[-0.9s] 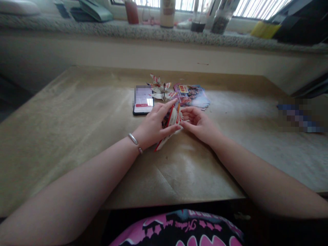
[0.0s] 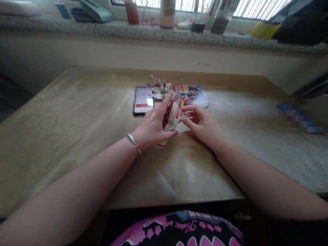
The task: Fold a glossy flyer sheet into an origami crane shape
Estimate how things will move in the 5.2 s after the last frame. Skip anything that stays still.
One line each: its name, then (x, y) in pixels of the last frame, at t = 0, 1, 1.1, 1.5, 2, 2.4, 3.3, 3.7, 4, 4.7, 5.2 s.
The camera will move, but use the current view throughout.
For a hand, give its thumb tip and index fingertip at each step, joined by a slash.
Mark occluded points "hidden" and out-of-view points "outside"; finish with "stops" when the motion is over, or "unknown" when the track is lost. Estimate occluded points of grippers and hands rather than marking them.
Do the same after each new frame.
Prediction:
partly folded glossy flyer: (173, 117) (175, 111) (175, 111) (176, 110) (180, 115) stops
left hand: (174, 132)/(173, 93) (175, 126)/(173, 90) (176, 126)/(174, 90) (178, 124)/(176, 92) (182, 121)/(179, 115) (180, 120)/(176, 115) (181, 120)/(178, 120) (180, 118)/(179, 119) (180, 120)/(178, 120) stops
right hand: (180, 120)/(183, 112) (184, 117)/(188, 112) (183, 117)/(186, 111) (187, 116)/(188, 115) (188, 119)/(184, 121) (187, 119)/(186, 120) (185, 119)/(186, 122) (186, 119)/(187, 120) (185, 120)/(185, 123) stops

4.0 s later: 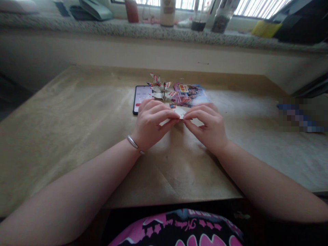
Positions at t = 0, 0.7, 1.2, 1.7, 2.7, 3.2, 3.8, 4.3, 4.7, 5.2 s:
left hand: (180, 119)/(178, 120) (178, 119)/(176, 120) (178, 119)/(176, 122) (178, 121)/(177, 123) (178, 122)/(175, 125) (178, 120)/(173, 123) (178, 119)/(173, 121) (167, 110)/(168, 111) (168, 113)/(173, 116) (170, 119)/(173, 125)
right hand: (185, 119)/(185, 122) (184, 121)/(184, 122) (185, 121)/(184, 123) (184, 122)/(183, 124) (184, 125)/(183, 126) (187, 121)/(186, 123) (188, 119)/(187, 122) (192, 117)/(190, 120) (186, 119)/(183, 120) (186, 119)/(185, 110)

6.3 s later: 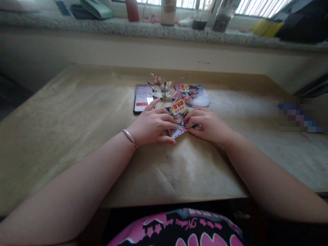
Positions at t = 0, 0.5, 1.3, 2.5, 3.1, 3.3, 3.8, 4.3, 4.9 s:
left hand: (178, 140)/(177, 130) (175, 132)/(169, 131) (175, 134)/(177, 133) (174, 136)/(179, 131) (175, 136)/(179, 131) (175, 136)/(179, 131) (176, 136)/(181, 131) stops
right hand: (188, 128)/(188, 131) (189, 129)/(188, 131) (186, 124)/(186, 125) (188, 122)/(188, 122) (190, 116)/(190, 116) (190, 116)/(192, 117) (190, 113)/(191, 113) (187, 111)/(193, 107) (185, 117)/(189, 108)

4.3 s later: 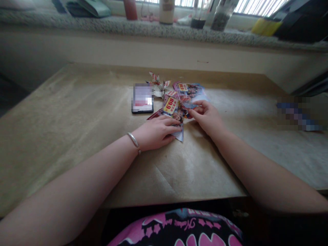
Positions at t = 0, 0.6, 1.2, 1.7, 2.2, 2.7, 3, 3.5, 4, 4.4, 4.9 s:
partly folded glossy flyer: (176, 113) (176, 114) (178, 116) (179, 119) (178, 121) (177, 120) (173, 117) (175, 117) (175, 117) (174, 115) (178, 113)
left hand: (175, 136)/(182, 132) (175, 136)/(182, 131) (175, 137)/(177, 126) (170, 137)/(184, 110) (180, 142)/(182, 103) (177, 133)/(179, 96) (177, 127)/(175, 94) (178, 124)/(177, 108) (177, 128)/(179, 108) (176, 122)/(175, 110) (181, 118)/(177, 116)
right hand: (186, 110)/(192, 106) (184, 116)/(188, 108) (183, 122)/(186, 114) (184, 124)/(180, 113) (185, 122)/(185, 121) (185, 119)/(182, 118) (187, 120)/(180, 114) (182, 122)/(182, 114) (181, 121)/(182, 116) (182, 118)/(182, 116) (184, 117)/(181, 118)

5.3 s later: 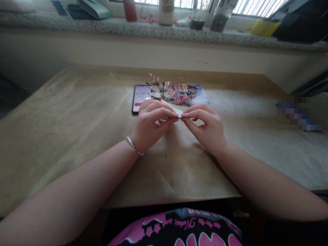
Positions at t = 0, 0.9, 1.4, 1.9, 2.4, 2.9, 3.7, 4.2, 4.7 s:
left hand: (180, 118)/(175, 119) (178, 117)/(177, 117) (174, 116)/(175, 117) (176, 118)/(176, 121) (178, 119)/(176, 119) (178, 119)/(175, 120) (177, 119)/(174, 122) (177, 121)/(174, 124) (178, 122)/(174, 126)

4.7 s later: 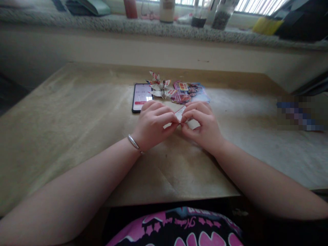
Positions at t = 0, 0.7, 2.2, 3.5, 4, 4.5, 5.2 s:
left hand: (180, 121)/(175, 124) (176, 121)/(171, 125) (175, 118)/(168, 122) (176, 117)/(170, 122) (177, 118)/(171, 119) (165, 109)/(167, 112) (168, 117)/(176, 120)
right hand: (184, 123)/(183, 125) (185, 122)/(183, 123) (187, 118)/(184, 119) (189, 120)/(189, 120) (187, 118)/(188, 121) (185, 124)/(185, 123) (186, 119)/(183, 110)

